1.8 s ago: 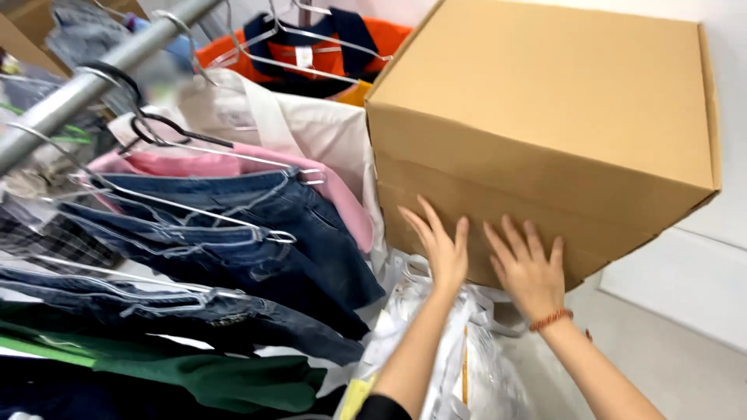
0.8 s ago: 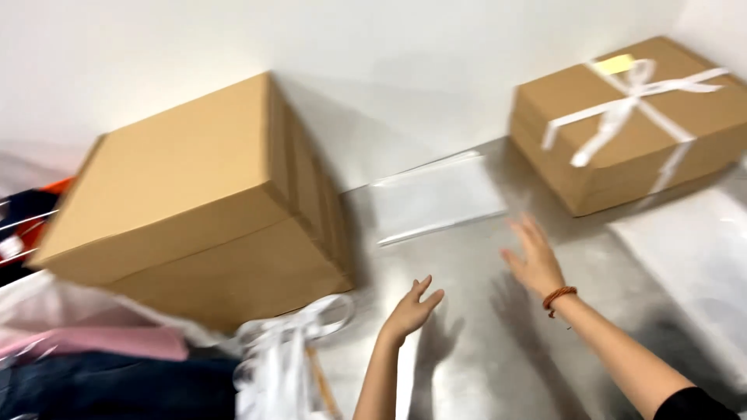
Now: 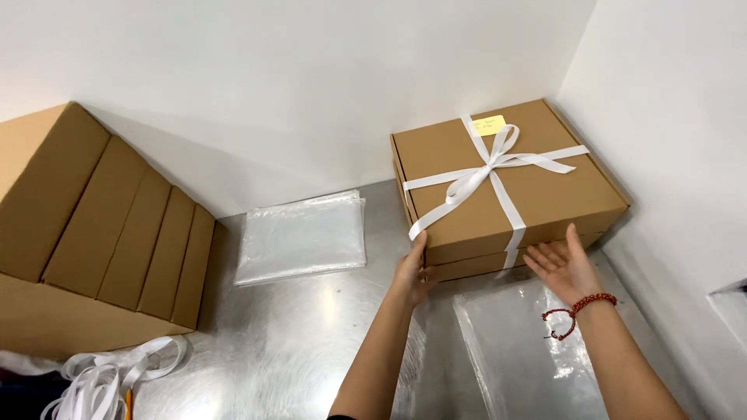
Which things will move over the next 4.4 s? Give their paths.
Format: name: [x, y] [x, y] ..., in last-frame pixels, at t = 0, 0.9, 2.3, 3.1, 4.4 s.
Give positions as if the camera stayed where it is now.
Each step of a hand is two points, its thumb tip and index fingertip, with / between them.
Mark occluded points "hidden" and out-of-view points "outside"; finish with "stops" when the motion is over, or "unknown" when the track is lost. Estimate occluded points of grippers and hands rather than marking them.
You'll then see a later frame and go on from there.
brown cardboard mailer box: [509, 187] [360, 275] [299, 395] stops
long white ribbon: [488, 169] [346, 266] [303, 388] stops
yellow paper note: [489, 125] [331, 203] [314, 300] [233, 374] outside
left hand: [429, 228]/[416, 254] [293, 380]/[291, 369] outside [196, 418]/[164, 398] outside
right hand: [572, 222]/[561, 246] [443, 305]/[443, 300] [314, 299]/[324, 282] [242, 366]/[231, 364] [183, 417]/[185, 402]

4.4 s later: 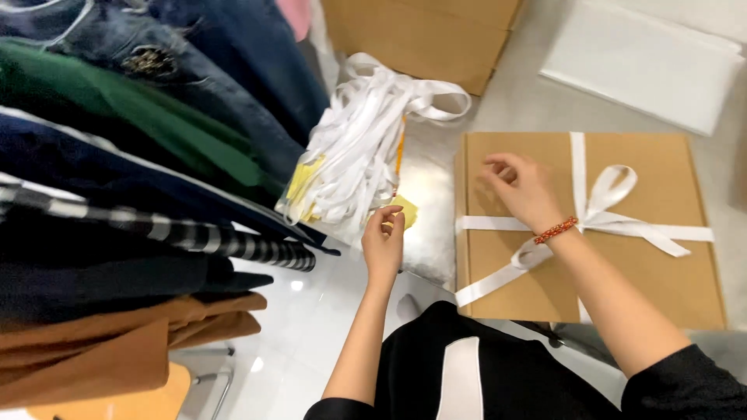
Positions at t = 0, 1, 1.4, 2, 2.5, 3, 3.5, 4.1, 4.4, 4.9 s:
long white ribbon: [581, 224] [590, 214] [605, 220] [629, 258] [653, 285] [661, 273] [617, 234] [628, 219] [632, 221] [600, 217]
left hand: [402, 218]/[403, 212] [544, 268]/[532, 270] [514, 301]/[504, 303] [423, 341]/[422, 346] [427, 366]/[423, 358] [540, 305]/[542, 299] [574, 209]/[569, 191] [673, 137]/[661, 114] [589, 121]/[555, 105] [576, 210]/[570, 205]
right hand: [487, 177]/[488, 165] [612, 204]/[612, 199] [696, 242]/[699, 239] outside outside [675, 272]/[671, 249] [601, 180]/[586, 183] [611, 182]/[584, 183] [612, 144]/[597, 150] [641, 135]/[645, 100]

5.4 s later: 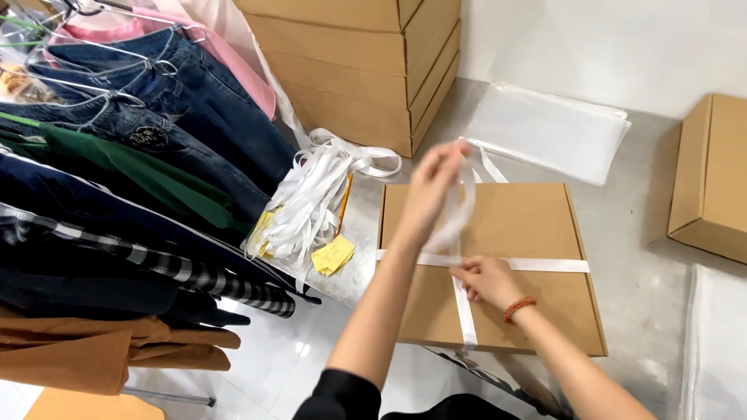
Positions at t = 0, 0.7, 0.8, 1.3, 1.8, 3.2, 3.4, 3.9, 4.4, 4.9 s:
brown cardboard mailer box: [488, 266] [488, 266] [488, 266] [488, 266] [488, 266] [499, 253] [503, 263] [565, 286] [647, 213] [582, 209]
long white ribbon: [458, 259] [440, 258] [422, 273] [320, 415] [364, 411] [512, 205] [492, 152] [392, 211] [444, 234] [424, 294]
left hand: [461, 156]/[467, 148] [431, 285]/[428, 266] [423, 297]/[425, 280] [266, 344]/[280, 321] [267, 381]/[276, 353] [521, 223]/[520, 203] [508, 178]/[500, 156] [351, 142]/[338, 133] [455, 219]/[443, 205] [420, 317]/[416, 308]
right hand: [459, 272]/[461, 271] [441, 303]/[442, 303] [432, 336]/[429, 336] outside/[361, 418] outside/[336, 389] [610, 264]/[600, 280] [639, 256]/[621, 266] [729, 274]/[709, 271] outside [688, 261]/[667, 259]

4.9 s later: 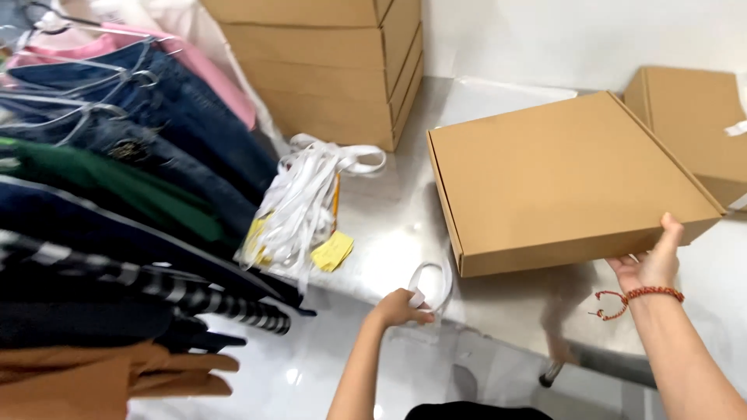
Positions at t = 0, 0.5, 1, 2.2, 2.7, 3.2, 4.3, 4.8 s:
brown cardboard mailer box: [566, 184] [509, 217] [485, 221] hidden hidden hidden hidden hidden
long white ribbon: [430, 289] [334, 399] outside outside outside outside outside outside
left hand: [427, 315]/[420, 307] [294, 393]/[282, 415] [244, 407]/outside outside outside outside outside outside
right hand: [669, 216]/[647, 220] [594, 238]/[568, 244] [546, 244]/[530, 263] unknown

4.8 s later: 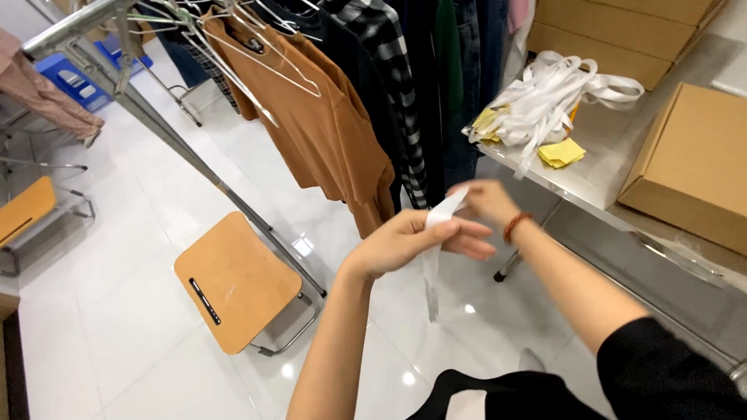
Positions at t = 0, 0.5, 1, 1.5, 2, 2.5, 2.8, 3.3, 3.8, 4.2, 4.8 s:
long white ribbon: [441, 216] [382, 242] [397, 250] [436, 187] [438, 205] [381, 214] [383, 202] [374, 181] [375, 215] [402, 208] [463, 199]
left hand: [461, 224]/[484, 228] [320, 132]/[351, 125] [320, 198]/[348, 191] [431, 263]/[464, 270] [406, 214]/[423, 224] [384, 148]/[393, 136] [395, 142]/[399, 135] [338, 109]/[351, 100] [372, 156]/[380, 154] [402, 155]/[412, 166] [466, 248]/[481, 255]
right hand: [459, 190]/[454, 194] [423, 331]/[394, 282] [433, 274]/[406, 260] [452, 80]/[438, 74] [497, 172]/[492, 167] [408, 262]/[403, 253] [420, 188]/[413, 164] [389, 232]/[389, 234] [404, 229]/[401, 203] [397, 194]/[393, 189] [485, 117]/[472, 115]

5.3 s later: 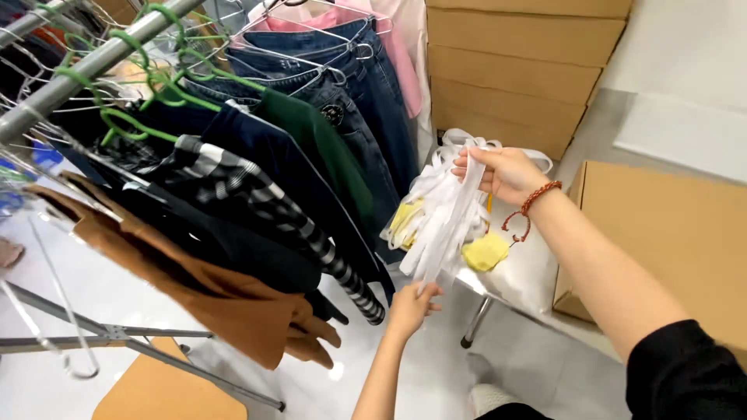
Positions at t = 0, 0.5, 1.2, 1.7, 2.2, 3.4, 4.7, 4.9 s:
brown cardboard mailer box: [665, 251] [665, 251] [665, 251] [665, 251] [670, 261] [650, 296] [570, 229] [581, 229]
long white ribbon: [449, 222] [447, 183] [456, 178] [460, 205] stops
left hand: [433, 291]/[441, 296] [423, 234]/[419, 229] [428, 211]/[413, 203] [480, 256]/[469, 239] [561, 299]/[535, 276] [561, 333]/[531, 331] [516, 309]/[536, 275] [520, 292]/[532, 252]
right hand: [470, 150]/[462, 155] [469, 147]/[471, 150] [485, 157]/[491, 173] [524, 201]/[523, 206] outside outside [676, 313]/[651, 261] [684, 298]/[672, 248]

